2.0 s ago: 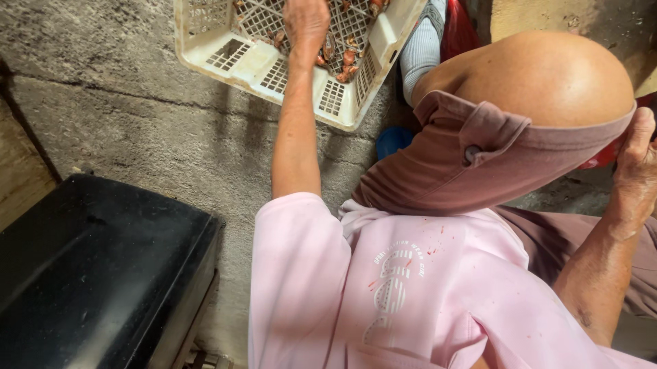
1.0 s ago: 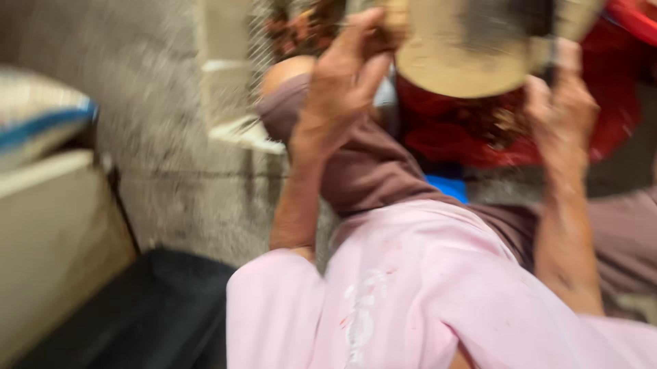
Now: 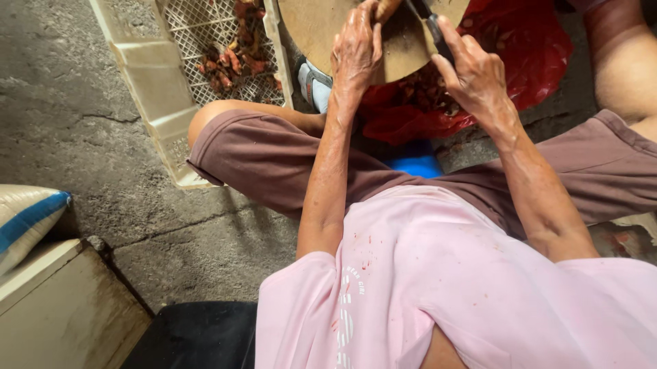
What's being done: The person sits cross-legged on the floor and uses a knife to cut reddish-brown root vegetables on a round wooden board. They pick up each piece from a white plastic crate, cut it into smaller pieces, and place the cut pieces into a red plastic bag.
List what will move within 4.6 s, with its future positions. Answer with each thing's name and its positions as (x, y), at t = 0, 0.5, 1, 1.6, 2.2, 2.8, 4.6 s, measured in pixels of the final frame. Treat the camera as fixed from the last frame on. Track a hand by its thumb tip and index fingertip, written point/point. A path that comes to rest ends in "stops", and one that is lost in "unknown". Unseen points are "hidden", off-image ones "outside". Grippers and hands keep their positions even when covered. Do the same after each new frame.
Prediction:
black-handled cleaver: (430, 21) (429, 21) (426, 24) (430, 23) (405, 37) outside (573, 85)
left hand: (379, 24)/(373, 1) (386, 24)/(376, 1) (386, 21)/outside (384, 21)/(374, 2) (381, 15)/outside (376, 12)/outside (282, 132)/(270, 131)
right hand: (433, 56)/(443, 14) (432, 58)/(440, 17) (433, 60)/(440, 21) (429, 62)/(434, 24) (411, 73)/(412, 36) (538, 14)/outside (573, 49)/(570, 65)

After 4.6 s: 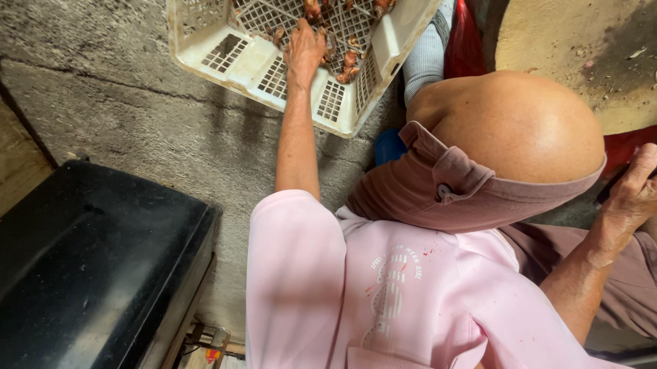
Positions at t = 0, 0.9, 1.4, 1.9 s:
right hand: (641, 165)/(622, 170) (639, 170)/(624, 170) (632, 174)/(609, 180) (625, 170)/(604, 174)

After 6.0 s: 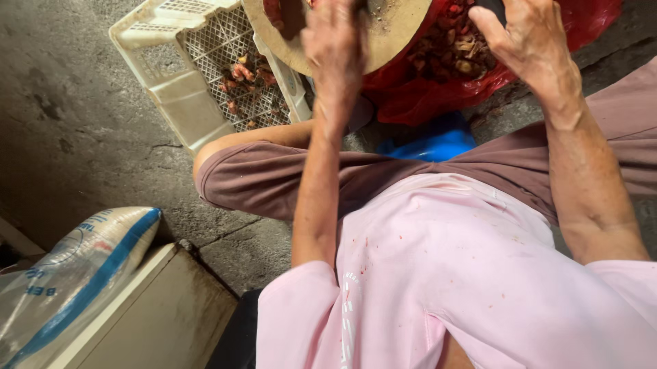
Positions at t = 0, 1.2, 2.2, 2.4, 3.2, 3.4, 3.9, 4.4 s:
black-handled cleaver: (489, 5) outside outside outside outside outside (457, 5) outside
left hand: (364, 18)/outside outside outside outside outside outside outside (351, 6)/outside
right hand: (482, 11)/outside (479, 37)/outside (467, 19)/outside (447, 16)/outside (426, 12)/outside (436, 17)/outside (466, 59)/(478, 10) outside

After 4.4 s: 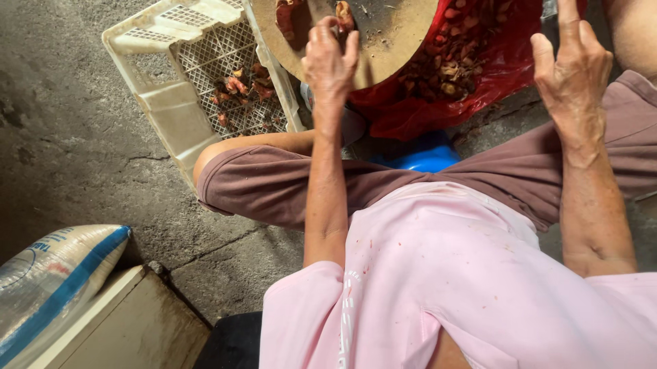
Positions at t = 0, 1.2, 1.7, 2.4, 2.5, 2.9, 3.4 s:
black-handled cleaver: (550, 8) (415, 16) (426, 14) (408, 14) (419, 9) (429, 12) (423, 19)
small reddish root: (344, 15) (388, 5) (387, 5) (382, 1) outside (391, 5) (395, 2)
left hand: (350, 32)/(331, 23) (378, 18)/(372, 1) (378, 9)/outside (368, 19)/outside (366, 16)/outside (384, 15)/(375, 12) (388, 13)/(381, 7)
right hand: (541, 34)/outside (420, 48)/(424, 6) (427, 49)/(438, 11) (418, 50)/(418, 12) (419, 44)/(424, 2) (426, 41)/(439, 3) (418, 52)/(428, 9)

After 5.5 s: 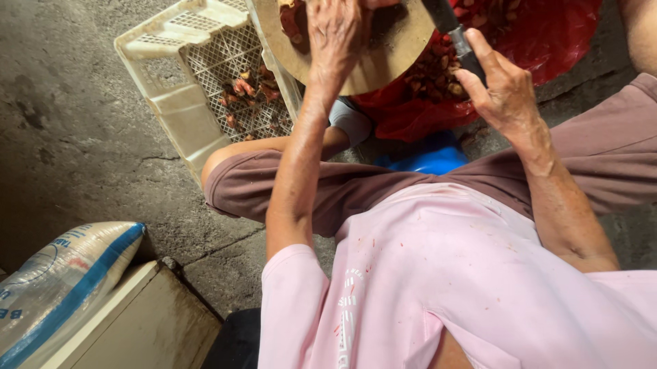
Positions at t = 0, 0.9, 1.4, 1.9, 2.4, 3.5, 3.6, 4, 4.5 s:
black-handled cleaver: (459, 40) (435, 37) (446, 35) (435, 42) (426, 53) (485, 94) (508, 89) (485, 52) (422, 27)
large reddish-brown root: (378, 3) (396, 33) (387, 31) (384, 25) (378, 27) hidden hidden (378, 23) (383, 21)
left hand: outside (405, 42)/(380, 27) (398, 36)/(371, 26) (394, 26)/(366, 10) (387, 28)/(360, 10) outside unknown
right hand: (461, 72)/(475, 33) (430, 72)/(443, 31) (444, 62)/(457, 21) (439, 77)/(445, 43) (426, 83)/(437, 44) (487, 125)/(495, 80) (504, 125)/(520, 78) (483, 83)/(504, 39) (427, 60)/(433, 17)

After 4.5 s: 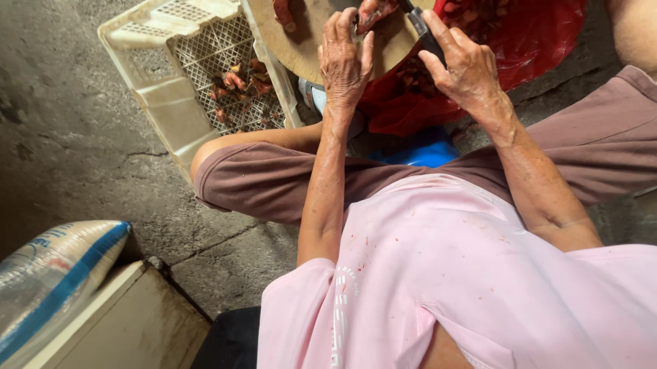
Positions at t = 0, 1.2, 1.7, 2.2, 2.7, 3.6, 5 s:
black-handled cleaver: (416, 17) outside (413, 6) (411, 16) (405, 16) (405, 20) (409, 9)
large reddish-brown root: (377, 12) (374, 2) outside (374, 1) outside outside outside
left hand: (368, 32)/(351, 6) (357, 13)/outside (361, 13)/outside (363, 17)/(352, 4) (354, 21)/(344, 4) (361, 21)/(351, 8) (368, 23)/(358, 10)
right hand: (420, 52)/(428, 8) (434, 30)/outside (425, 41)/(424, 1) (426, 51)/(423, 8) (418, 50)/(416, 10) (418, 52)/(416, 12) (419, 45)/(419, 11)

